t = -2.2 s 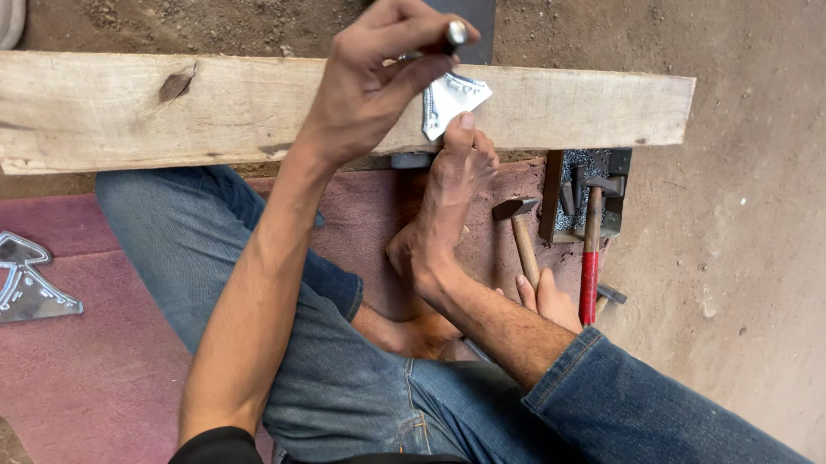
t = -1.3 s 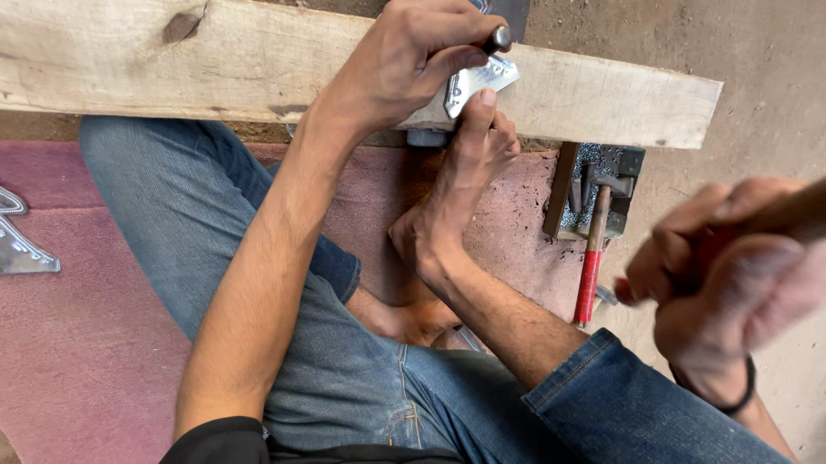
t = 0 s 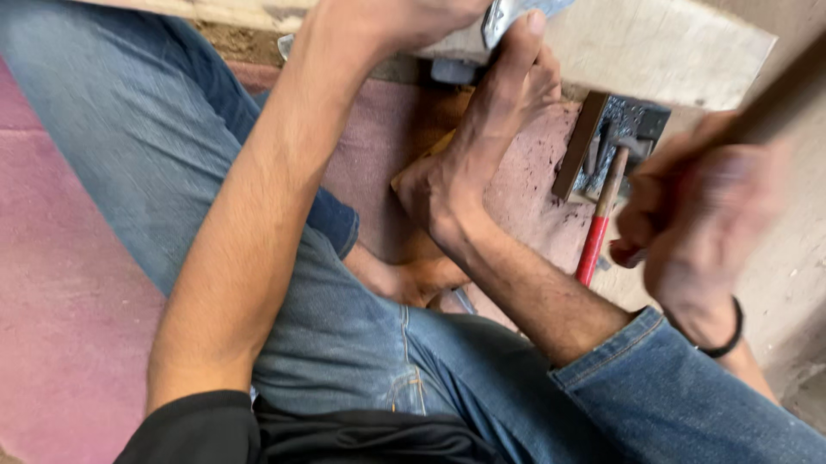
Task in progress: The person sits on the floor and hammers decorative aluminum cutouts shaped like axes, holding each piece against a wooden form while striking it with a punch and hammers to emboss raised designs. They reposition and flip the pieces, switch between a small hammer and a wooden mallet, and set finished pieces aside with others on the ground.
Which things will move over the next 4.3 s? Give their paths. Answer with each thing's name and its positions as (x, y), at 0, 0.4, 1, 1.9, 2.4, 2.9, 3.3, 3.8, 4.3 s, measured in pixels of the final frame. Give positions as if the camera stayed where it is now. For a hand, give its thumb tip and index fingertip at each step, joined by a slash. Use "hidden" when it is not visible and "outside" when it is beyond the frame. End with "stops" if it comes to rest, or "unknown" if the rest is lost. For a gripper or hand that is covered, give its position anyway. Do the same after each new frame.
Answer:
embossed axe-shaped aluminum cutout: (514, 13) (514, 13) (514, 13) outside outside outside stops
small steel hammer with red-ended wooden handle: (768, 110) (705, 70) (685, 76) (581, 183) (566, 171) (556, 168) (564, 184) (642, 93) (716, 17)
right hand: (725, 153)/(663, 165) (708, 169)/(654, 185) (689, 169)/(640, 194) (486, 73)/(512, 52) (478, 96)/(497, 62) (567, 201)/(581, 223) (563, 220)/(557, 239) (638, 171)/(605, 189) (724, 133)/(655, 154)

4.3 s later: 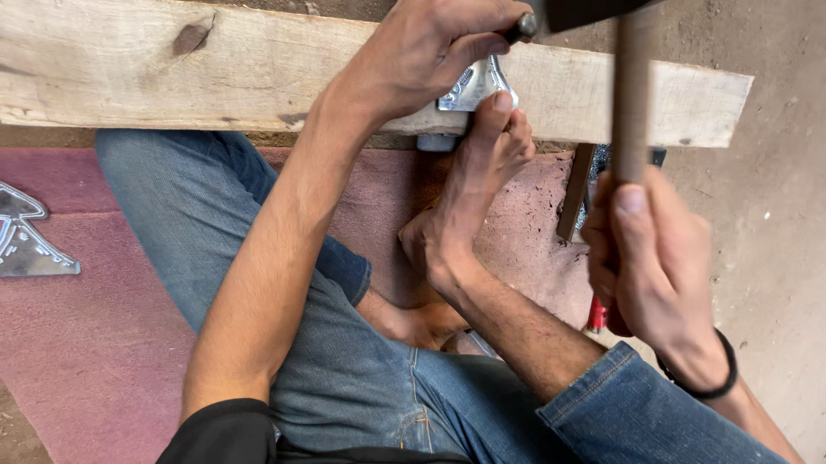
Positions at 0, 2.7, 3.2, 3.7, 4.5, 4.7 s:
steel punch: (520, 28) hidden hidden hidden (384, 207) (384, 207)
small steel hammer with red-ended wooden handle: (631, 110) (685, 149) (610, 138) (650, 157) (571, 269) (571, 269)
right hand: (650, 199)/(608, 213) (640, 213)/(609, 219) (638, 225)/(601, 238) (630, 209)/(591, 211) (474, 141)/(494, 107) (474, 138)/(493, 103)

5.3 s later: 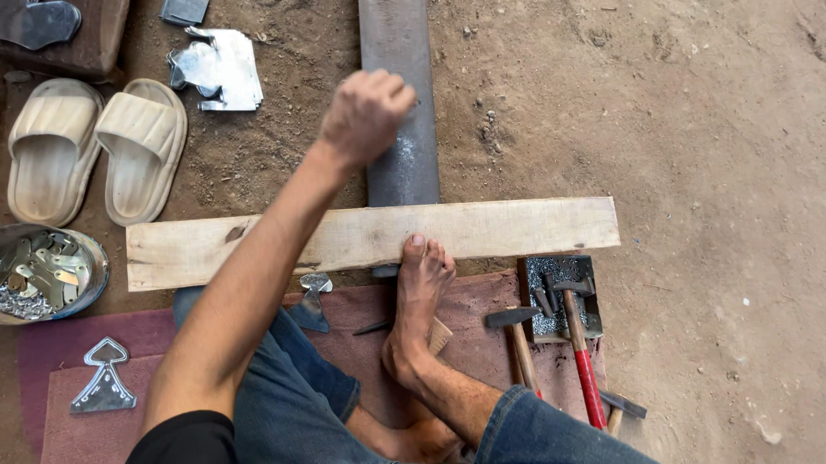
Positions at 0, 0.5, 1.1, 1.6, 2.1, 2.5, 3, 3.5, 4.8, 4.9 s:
embossed axe-shaped aluminum cutout: (409, 180) (408, 143) (401, 213) (389, 217) stops
steel punch: (372, 329) (372, 329) (372, 329) (377, 267) (384, 187) (412, 205) (421, 209) (422, 209) (412, 180) (412, 182)
small steel hammer with red-ended wooden handle: (523, 354) (523, 354) (523, 354) (522, 349) (525, 353) (544, 320) (510, 299) (587, 283) (522, 270) (517, 268)
left hand: (406, 102)/(401, 110) (412, 121)/(401, 123) (415, 206)/(423, 173) (370, 334)/(377, 319) (383, 208)/(388, 189) (397, 205)/(408, 192) (396, 208)/(411, 193) (398, 207)/(411, 194) (390, 182)/(402, 174) (380, 161)/(391, 168)
right hand: (420, 256)/(417, 227) (424, 265)/(421, 235) (427, 269)/(423, 238) (433, 275)/(431, 246) (511, 370)/(513, 381) (498, 352)/(502, 342) (481, 330)/(474, 334) (479, 305)/(472, 308) (480, 299)/(471, 316) (476, 302)/(466, 316)

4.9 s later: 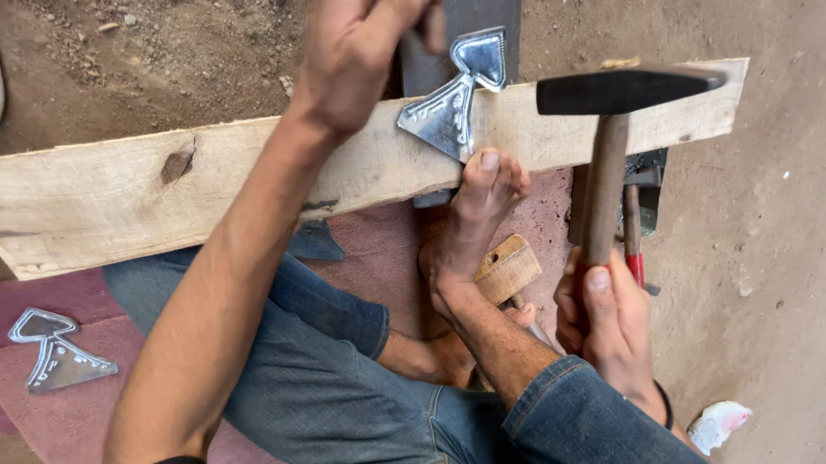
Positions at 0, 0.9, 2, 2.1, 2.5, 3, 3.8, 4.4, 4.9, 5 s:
embossed axe-shaped aluminum cutout: (453, 101) (453, 101) (453, 101) (453, 101) (453, 101) (453, 101) (473, 119) (452, 105) outside outside
steel punch: (487, 50) (485, 97) (499, 98) (503, 97) (512, 98) (509, 98) (387, 278) stops
small steel hammer with red-ended wooden handle: (607, 180) (581, 203) (653, 170) (764, 228) (756, 229) (651, 179) (543, 261) stops
wooden mallet: (508, 271) (508, 271) (508, 271) (508, 271) (508, 271) (508, 271) (508, 271) (508, 271) (654, 99) (585, 28)
left hand: (446, 10)/(461, 26) (465, 113)/(493, 77) (462, 119)/(483, 95) (466, 123)/(484, 97) (463, 126)/(479, 104) (459, 140)/(471, 117) (491, 93)/(463, 38) (473, 29)/(450, 14) outside outside
right hand: (599, 272)/(566, 275) (579, 278)/(552, 281) (634, 292)/(599, 293) (681, 309)/(630, 303) (650, 295)/(611, 292) (598, 268)/(573, 272) (468, 166)/(484, 152) (454, 176)/(476, 157) (624, 266)/(596, 256) (599, 229)/(573, 225)

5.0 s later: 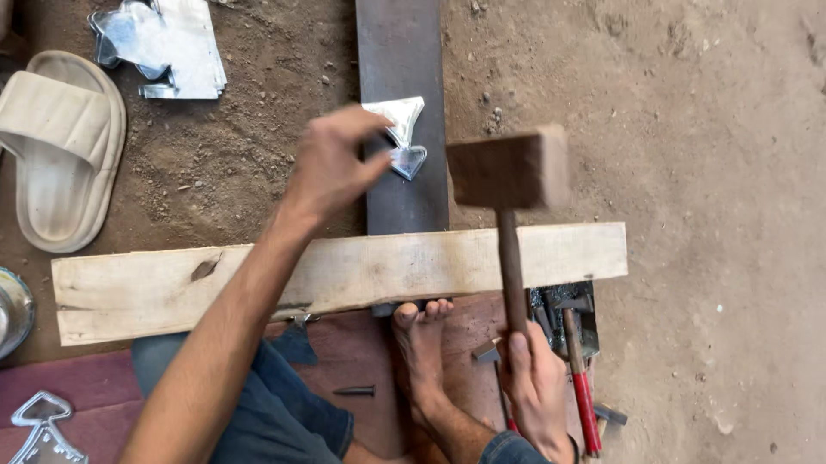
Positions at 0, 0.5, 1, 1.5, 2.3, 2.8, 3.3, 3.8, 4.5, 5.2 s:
embossed axe-shaped aluminum cutout: (401, 131) (403, 134) (404, 137) (402, 134) (401, 135) (412, 120) (411, 122) (409, 123) (411, 124) (415, 111)
wooden mallet: (507, 200) (485, 126) (510, 188) (522, 202) (512, 113) (528, 130) (505, 65) (443, 88) (543, 147) (436, 180)
left hand: (405, 150)/(398, 125) (381, 105)/(389, 119) (381, 115)/(383, 130) (384, 110)/(385, 123) (380, 110)/(381, 126) (429, 138)/(378, 117) (423, 149)/(373, 126) (420, 146)/(372, 126) (393, 96)/(385, 101) (398, 101)/(390, 111)
right hand: (523, 345)/(507, 342) (470, 292)/(457, 283) (479, 316)/(469, 314) (475, 310)/(469, 309) (471, 259)/(460, 262) (488, 259)/(489, 266) (494, 224)/(492, 229) (488, 217)/(488, 228) (503, 267)/(501, 273) (482, 293)/(487, 295)

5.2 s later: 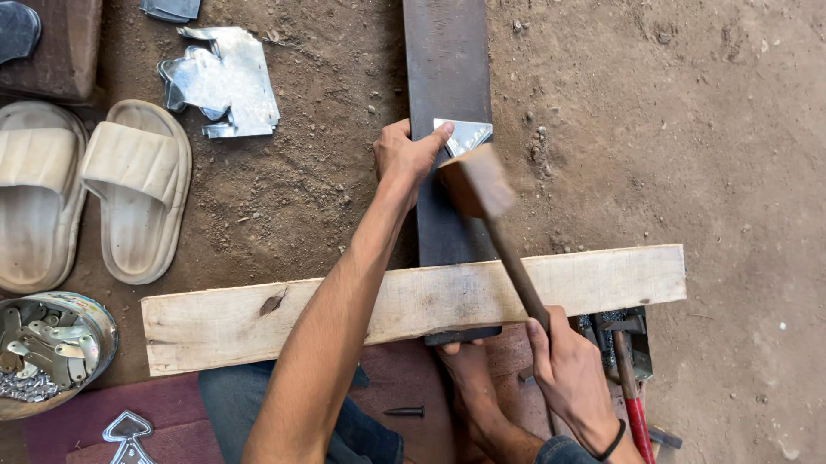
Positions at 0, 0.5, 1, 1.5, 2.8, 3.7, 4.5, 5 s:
embossed axe-shaped aluminum cutout: (465, 139) (445, 155) (448, 370) (409, 379) (136, 449) (133, 434) stops
wooden mallet: (485, 206) (558, 210) (485, 233) (485, 233) (485, 233) (485, 233) (617, 196) (528, 172)
plain axe-shaped aluminum cutout: hidden hidden hidden (350, 361) (350, 361) (364, 349) (433, 200) (441, 179)
left hand: (449, 131)/(439, 140) (420, 134)/(410, 141) (422, 414)/(421, 409) (400, 399)/(402, 397) outside (366, 361)/(336, 347) (424, 233)/(407, 228) (448, 173)/(403, 153)
right hand: (541, 326)/(545, 325) (564, 336)/(540, 352) (459, 341)/(442, 325) (416, 373)/(412, 348) (448, 389)/(433, 374) (542, 376)/(560, 353) (581, 347)/(577, 337) (549, 307)/(539, 313)

